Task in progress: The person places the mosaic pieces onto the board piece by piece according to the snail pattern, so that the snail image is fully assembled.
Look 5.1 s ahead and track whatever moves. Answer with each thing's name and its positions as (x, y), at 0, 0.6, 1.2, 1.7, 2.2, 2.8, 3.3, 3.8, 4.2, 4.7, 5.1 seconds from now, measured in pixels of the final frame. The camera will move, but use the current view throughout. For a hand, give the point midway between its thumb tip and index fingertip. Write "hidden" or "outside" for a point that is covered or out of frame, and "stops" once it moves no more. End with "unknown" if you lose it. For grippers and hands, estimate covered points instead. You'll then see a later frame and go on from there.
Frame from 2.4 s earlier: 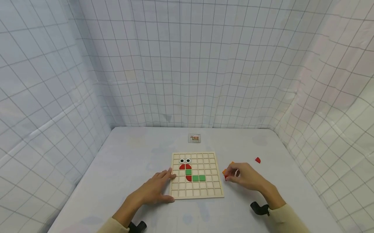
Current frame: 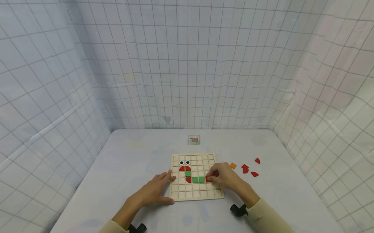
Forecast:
red quarter-circle mosaic piece: (245, 167) (245, 167) (245, 167) (245, 167) (245, 167) (244, 166) (242, 164) (235, 161) (227, 161) (215, 163) (207, 163)
right hand: (202, 178) (203, 180) (206, 181) (220, 175) (236, 168) (235, 169) (233, 165) (228, 163) (220, 164) (208, 163) (200, 163)

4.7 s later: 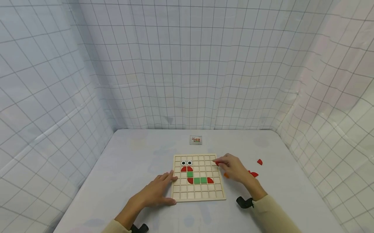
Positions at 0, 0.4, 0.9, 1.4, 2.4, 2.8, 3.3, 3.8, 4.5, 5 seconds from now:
red quarter-circle mosaic piece: (217, 164) (208, 164) (199, 167) stops
right hand: (210, 163) (202, 163) (192, 165) (190, 167) (191, 168) (197, 168) (212, 169) (229, 173) (240, 175) (238, 175)

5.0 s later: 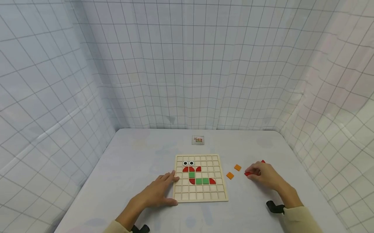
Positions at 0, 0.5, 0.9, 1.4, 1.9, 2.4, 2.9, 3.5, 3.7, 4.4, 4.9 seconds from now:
red quarter-circle mosaic piece: (248, 173) (245, 173) (241, 172) (233, 173) (226, 174) (216, 174) (208, 175) (202, 176) (201, 176) stops
right hand: (240, 176) (238, 175) (235, 174) (227, 175) (220, 175) (211, 176) (202, 177) (196, 178) (195, 177) stops

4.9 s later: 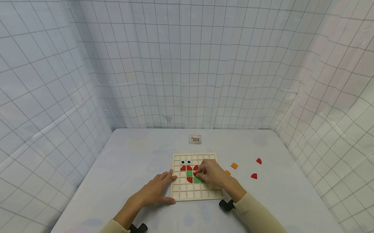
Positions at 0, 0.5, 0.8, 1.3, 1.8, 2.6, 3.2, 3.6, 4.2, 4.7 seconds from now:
right hand: (190, 175) (190, 174) (190, 174) (191, 174) (197, 171) (219, 164) (227, 166) stops

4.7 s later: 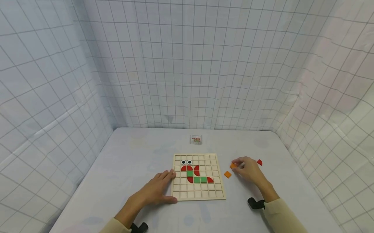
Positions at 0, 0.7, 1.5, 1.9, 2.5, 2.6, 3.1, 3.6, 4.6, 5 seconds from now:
orange square mosaic piece: (233, 166) (230, 165) (221, 166) (214, 166) (206, 168) (204, 168) stops
right hand: (226, 167) (223, 166) (213, 167) (207, 167) (199, 169) (198, 170) (197, 168) (196, 168) (198, 168) (203, 167)

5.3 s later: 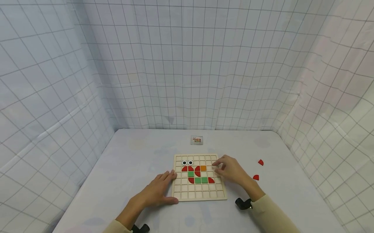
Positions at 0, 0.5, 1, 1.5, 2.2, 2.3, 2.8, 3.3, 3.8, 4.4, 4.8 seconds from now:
orange square mosaic piece: (228, 175) (228, 175) (228, 175) (228, 175) (227, 175) (227, 175) (222, 173) (215, 174) (209, 174) (206, 173) (205, 173)
right hand: (208, 169) (217, 172) (220, 177) (221, 176) (219, 176) (219, 176) (215, 174) (206, 175) (202, 175) stops

